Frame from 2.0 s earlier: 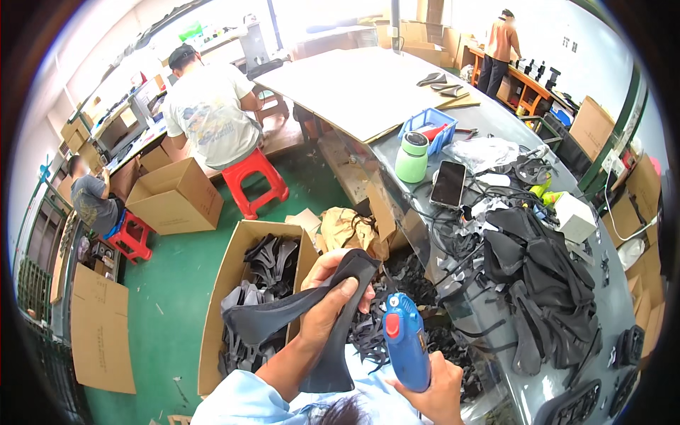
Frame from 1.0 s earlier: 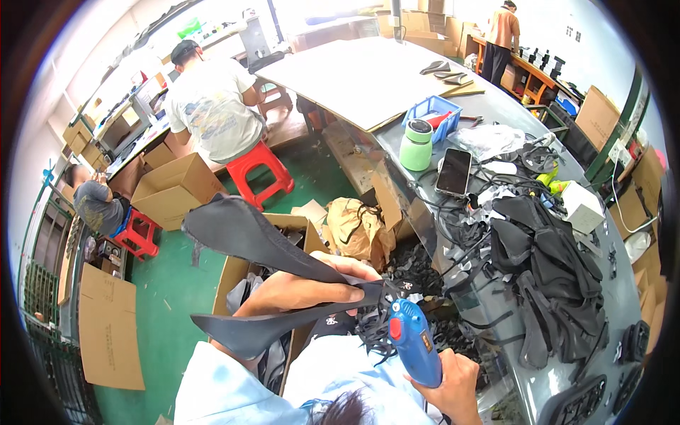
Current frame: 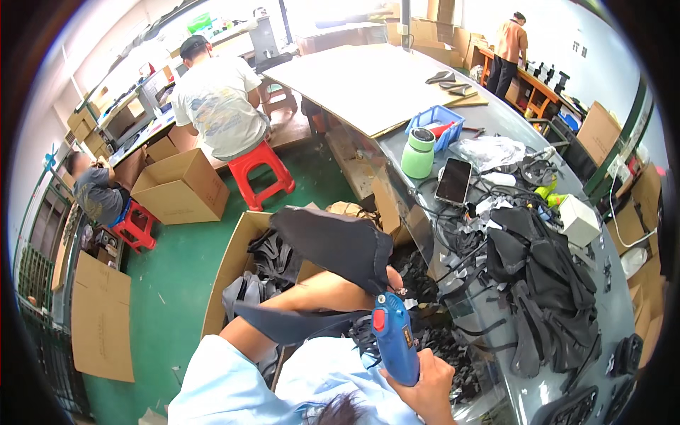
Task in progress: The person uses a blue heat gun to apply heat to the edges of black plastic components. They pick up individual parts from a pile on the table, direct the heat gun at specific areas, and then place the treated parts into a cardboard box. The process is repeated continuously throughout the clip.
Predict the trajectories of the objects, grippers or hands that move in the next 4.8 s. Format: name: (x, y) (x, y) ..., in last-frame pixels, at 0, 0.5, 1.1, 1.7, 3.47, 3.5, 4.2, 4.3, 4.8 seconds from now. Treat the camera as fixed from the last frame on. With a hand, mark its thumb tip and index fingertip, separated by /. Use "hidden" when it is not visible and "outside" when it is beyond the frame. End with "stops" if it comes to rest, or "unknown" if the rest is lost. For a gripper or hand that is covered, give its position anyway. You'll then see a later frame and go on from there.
blue heat gun with red switch: (395, 338) (402, 334) (400, 331) (396, 338) (422, 334) (421, 335) (398, 337) (410, 333) (411, 335)
black V-shaped plastic part: (335, 250) (342, 270) (345, 285) (367, 292) (337, 278) (336, 279) (324, 269) (330, 267) (265, 267)
left hand: (381, 302)/(396, 281) (359, 259)/(358, 235) (366, 282)/(368, 257) (377, 306)/(396, 280) (333, 280)/(353, 264) (331, 277)/(351, 262) (348, 285)/(347, 272) (332, 275)/(332, 268) (278, 282)/(281, 283)
right hand: (383, 375)/(416, 369) (384, 370)/(417, 365) (384, 365)/(414, 360) (390, 372)/(414, 361) (407, 364)/(433, 361) (407, 364)/(434, 361) (400, 366)/(418, 361) (403, 364)/(425, 360) (402, 366)/(426, 359)

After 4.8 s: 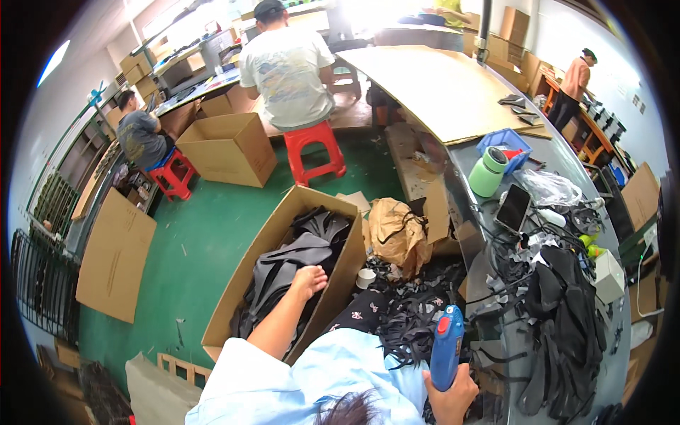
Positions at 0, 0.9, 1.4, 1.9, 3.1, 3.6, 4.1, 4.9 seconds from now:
blue heat gun with red switch: (446, 347) (507, 401) outside (564, 407) outside outside outside outside
bunch of black plastic parts: hidden (579, 379) (587, 387) (624, 329) (581, 386) (575, 391) (578, 387) (556, 376)
left hand: (321, 263)/(323, 265) (562, 370)/(566, 369) (564, 382)/(584, 371) (606, 338)/(609, 334) (562, 374)/(579, 370) (554, 389)/(568, 385) (564, 390)/(577, 381) (602, 285)/(590, 287)
right hand: (429, 376)/(453, 374) (486, 398)/(495, 407) (519, 414)/(519, 420) (554, 395)/(560, 399) (571, 413)/(575, 421) (564, 417)/(571, 424) outside outside

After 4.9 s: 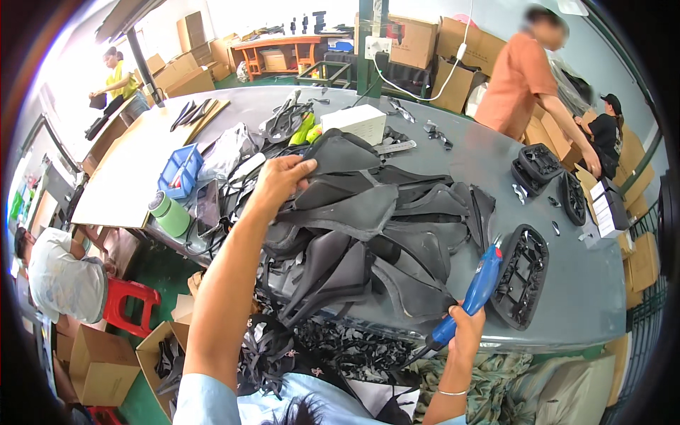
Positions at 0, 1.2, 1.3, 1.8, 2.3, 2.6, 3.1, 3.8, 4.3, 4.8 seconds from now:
blue heat gun with red switch: (477, 289) (487, 290) (482, 284) (404, 294) (239, 368) (233, 371) (234, 327) (224, 296) (225, 372) (225, 375)
black V-shaped plastic part: (338, 159) (247, 230) (226, 237) (230, 314) (196, 318) (190, 327) (204, 351) (192, 365) (141, 379) (138, 387)
black V-shaped plastic part: (351, 210) (301, 228) (286, 223) (285, 217) stops
left hand: (312, 159)/(307, 175) (239, 232)/(242, 225) (216, 235)/(223, 230) (211, 325)/(219, 299) (188, 378)/(213, 326) (194, 391)/(198, 333) (199, 383)/(199, 347) (202, 381)/(221, 352) (137, 381)/(138, 339) (142, 380)/(145, 346)
right hand: (453, 309)/(464, 297) (465, 306)/(474, 296) (459, 300)/(466, 290) (377, 322)/(391, 315) (248, 407)/(265, 385) (241, 411)/(257, 389) (232, 386)/(250, 362) (220, 361)/(225, 336) (237, 411)/(250, 389) (238, 410)/(252, 393)

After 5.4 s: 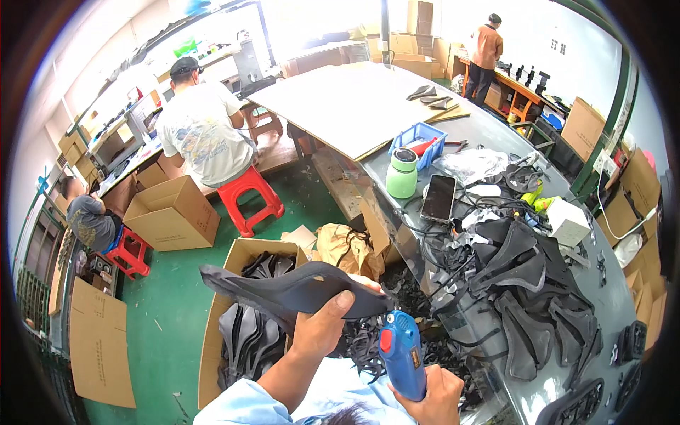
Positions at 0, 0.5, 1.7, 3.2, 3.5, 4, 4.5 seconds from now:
blue heat gun with red switch: (403, 355) (401, 356) (397, 359) (411, 337) (394, 361) (399, 356) (404, 358)
black V-shaped plastic part: (297, 292) (292, 304) (348, 263) (364, 305) (323, 309) (320, 326) (288, 306)
left hand: (347, 297)/(362, 280) (347, 301)/(350, 281) (378, 319)/(390, 302) (376, 338)/(404, 309) (348, 277)/(353, 266) (360, 306)/(362, 282) (367, 321)/(378, 303)
right hand: (399, 387)/(423, 381) (398, 388)/(423, 381) (387, 398)/(419, 385) (385, 381)/(413, 367) (381, 401)/(413, 386) (388, 394)/(420, 383) (398, 394)/(424, 382)

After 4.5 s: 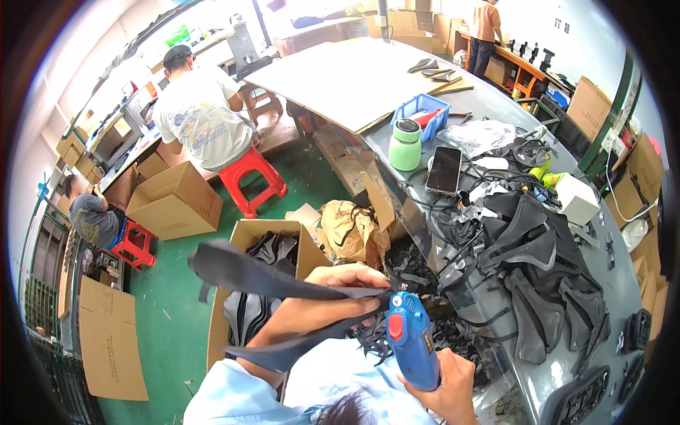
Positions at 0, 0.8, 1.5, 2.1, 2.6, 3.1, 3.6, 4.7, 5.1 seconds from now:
blue heat gun with red switch: (412, 340) (400, 350) (400, 338) (400, 339) (403, 337) (396, 345) (496, 282) (411, 336) (415, 335)
black V-shaped plastic part: (287, 287) (285, 256) (316, 264) (330, 295) (348, 284) (366, 303) (372, 332) (319, 271) (337, 263)
left hand: (372, 301)/(384, 282) (375, 315)/(388, 300) (342, 263)/(336, 231) (362, 288)/(354, 264) (372, 296)/(378, 269) (381, 321)/(396, 296) (386, 344)/(414, 340) (346, 286)/(359, 267) (346, 284)/(347, 272)
right hand: (406, 379)/(432, 367) (404, 384)/(427, 377) (397, 378)/(420, 364) (386, 379)/(419, 368) (403, 371)/(425, 361) (397, 376)/(423, 370) (450, 333)/(465, 318) (414, 371)/(432, 363) (407, 370)/(429, 362)

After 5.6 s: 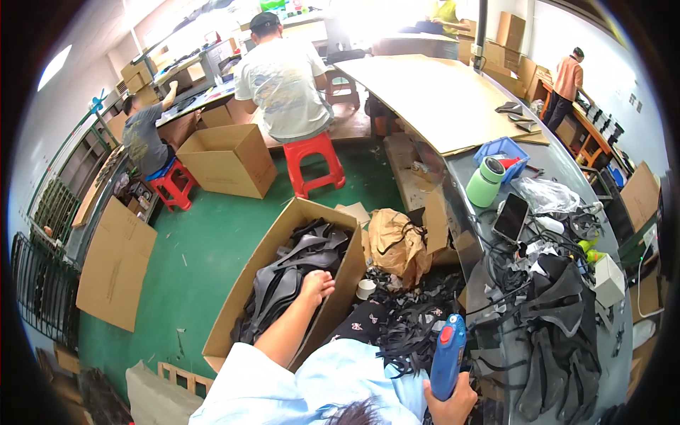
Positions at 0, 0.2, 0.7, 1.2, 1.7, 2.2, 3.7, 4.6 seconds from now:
blue heat gun with red switch: (447, 356) (455, 360) (477, 374) (548, 383) (511, 351) (517, 353) (533, 332) (532, 327)
black V-shaped plastic part: (558, 301) (558, 301) (560, 301) (533, 328) (463, 330) (455, 344) (450, 358) (425, 325)
left hand: (328, 271)/(330, 272) (373, 277)/(374, 278) (543, 301)/(541, 285) (506, 341)/(505, 333) (459, 295)/(474, 301) (436, 292)/(467, 311) (436, 342)/(447, 322) (432, 307)/(458, 309)
right hand: (430, 387)/(453, 383) (431, 387)/(456, 386) (451, 392)/(469, 397) (519, 379)/(532, 381) (470, 370)/(494, 375) (478, 371)/(498, 377) (489, 360)/(506, 353) (483, 359)/(489, 360)

